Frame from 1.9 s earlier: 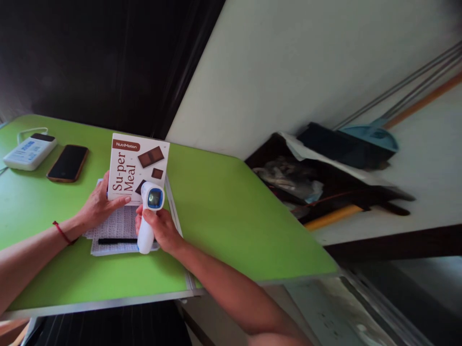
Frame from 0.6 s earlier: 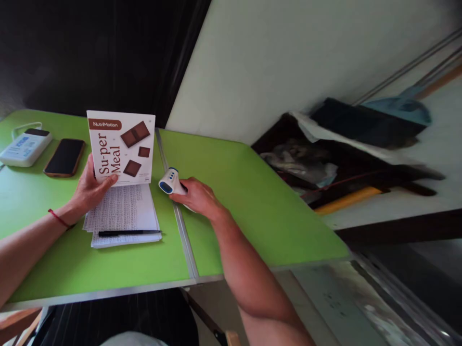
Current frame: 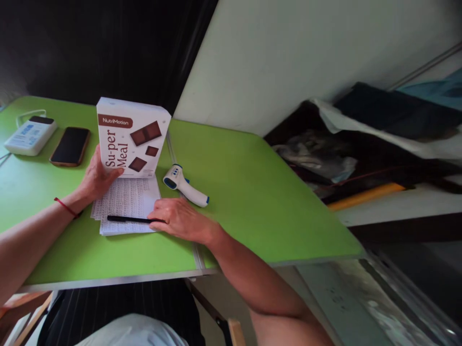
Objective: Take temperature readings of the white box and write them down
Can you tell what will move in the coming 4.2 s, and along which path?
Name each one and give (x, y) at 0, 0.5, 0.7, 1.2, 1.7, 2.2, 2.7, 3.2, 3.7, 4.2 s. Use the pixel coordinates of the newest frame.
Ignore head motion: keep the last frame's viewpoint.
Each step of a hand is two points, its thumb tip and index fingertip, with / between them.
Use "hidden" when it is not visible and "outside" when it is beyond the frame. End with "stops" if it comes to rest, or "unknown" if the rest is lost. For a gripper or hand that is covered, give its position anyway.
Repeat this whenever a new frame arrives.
white Super Meal box: (132, 139) (140, 139) (142, 137) (137, 136) stops
black pen: (135, 220) (187, 196) (148, 231) (151, 230) (171, 188) (169, 189) (169, 188) stops
left hand: (121, 169)/(112, 147) (121, 169)/(113, 148) (123, 169)/(108, 143) (119, 168)/(105, 148) (144, 210)/(140, 205) (148, 227)/(146, 213) stops
right hand: (148, 225)/(152, 227) (163, 190)/(162, 190) (137, 221)/(135, 224) (135, 227)/(125, 227) (158, 188)/(155, 190) (156, 188)/(159, 192) stops

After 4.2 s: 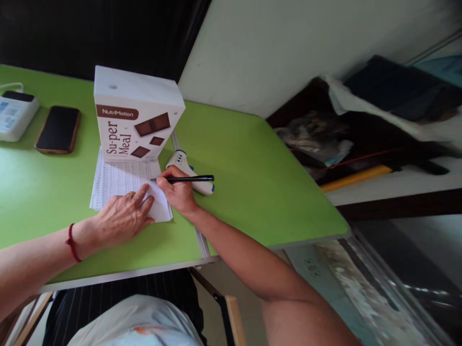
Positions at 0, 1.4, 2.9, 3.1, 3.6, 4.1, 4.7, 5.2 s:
white Super Meal box: (137, 113) (137, 113) (137, 113) (137, 113) (137, 113) (140, 123) (140, 126) (144, 134)
black pen: (183, 179) (184, 178) (155, 176) (139, 195) (134, 215) (135, 216) (134, 216) (127, 204)
left hand: (149, 217)/(147, 203) (149, 216)/(147, 202) (135, 223)/(137, 227) (143, 232)/(139, 238) unknown
right hand: (159, 177)/(162, 183) (162, 178)/(164, 182) (164, 183)/(158, 173) (153, 199)/(148, 193) (145, 220)/(141, 210) (146, 219)/(142, 212) (146, 220)/(141, 213) (152, 209)/(153, 206)

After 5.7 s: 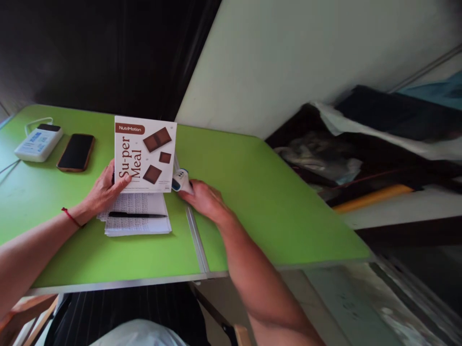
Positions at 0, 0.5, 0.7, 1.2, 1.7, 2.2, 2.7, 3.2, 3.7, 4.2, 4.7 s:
white and blue infrared thermometer: (184, 184) (165, 199) (165, 200) (159, 201) stops
left hand: (132, 176)/(130, 164) (133, 178)/(132, 166) (133, 180)/(133, 169) (135, 184)/(131, 167) stops
right hand: (182, 190)/(185, 188) (157, 200)/(152, 200) (157, 199)/(149, 199) (149, 197)/(147, 201) (149, 203)/(148, 202) (151, 202)/(148, 200) (151, 202)/(149, 202) (149, 203)/(147, 203) stops

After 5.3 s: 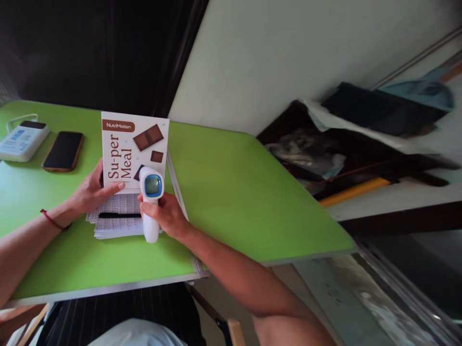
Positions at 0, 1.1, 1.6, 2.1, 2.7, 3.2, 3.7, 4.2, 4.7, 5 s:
white Super Meal box: (134, 153) (122, 142) (118, 132) (127, 124) (133, 134) (132, 128) stops
white and blue infrared thermometer: (151, 201) (180, 183) stops
black pen: (122, 215) (122, 215) (122, 215) (122, 215) (122, 215) (128, 217) (176, 185) (172, 195) stops
left hand: (127, 185)/(121, 169) (118, 173)/(108, 159) (116, 165)/(96, 138) (122, 157)/(107, 130) (119, 163)/(115, 135) (104, 161)/(97, 147) (142, 222)/(141, 208) (145, 228)/(143, 205) stops
right hand: (138, 205)/(142, 206) (172, 185)/(179, 185) (144, 212)/(142, 205) (141, 220)/(140, 215) (142, 216)/(142, 216) (144, 217)/(144, 217) (153, 188)/(156, 188) (153, 193)/(158, 200) stops

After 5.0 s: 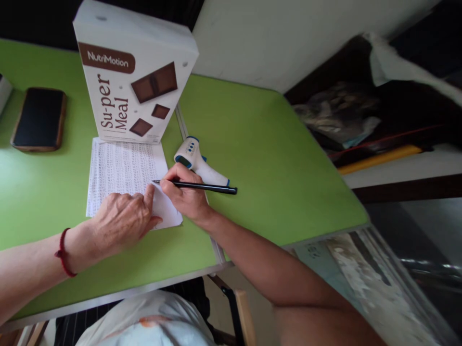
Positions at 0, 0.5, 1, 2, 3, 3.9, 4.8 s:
white Super Meal box: (134, 75) (134, 75) (134, 75) (134, 75) (134, 75) (134, 75) (126, 85)
black pen: (196, 185) (200, 183) (198, 185) (199, 184) (206, 183) (213, 188) (133, 215)
left hand: (154, 216)/(149, 189) (154, 217)/(150, 189) (154, 217)/(149, 189) (154, 216)/(149, 187) (152, 216)/(149, 187) (153, 216)/(149, 189) (113, 133)/(99, 90)
right hand: (162, 178)/(170, 186) (166, 176)/(173, 185) (164, 178)/(172, 187) (167, 176)/(173, 186) (173, 176)/(177, 186) (174, 174)/(176, 177) (147, 216)/(141, 205)

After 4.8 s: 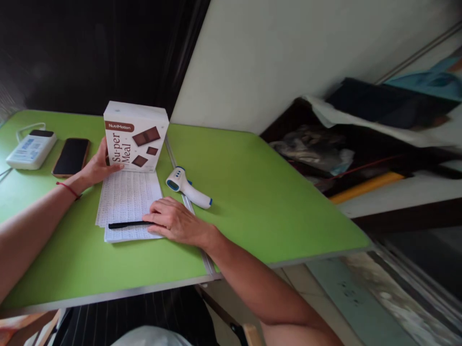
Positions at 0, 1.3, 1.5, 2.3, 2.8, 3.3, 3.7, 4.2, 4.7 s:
white Super Meal box: (135, 137) (142, 148) stops
white and blue infrared thermometer: (188, 188) (165, 194) (160, 191) (160, 192) (158, 191) stops
left hand: (125, 165)/(118, 139) (128, 170)/(126, 167) stops
right hand: (147, 229)/(143, 221) (160, 194)/(153, 191) (152, 193)/(147, 194) (149, 193)/(150, 199) (149, 195)/(153, 201) stops

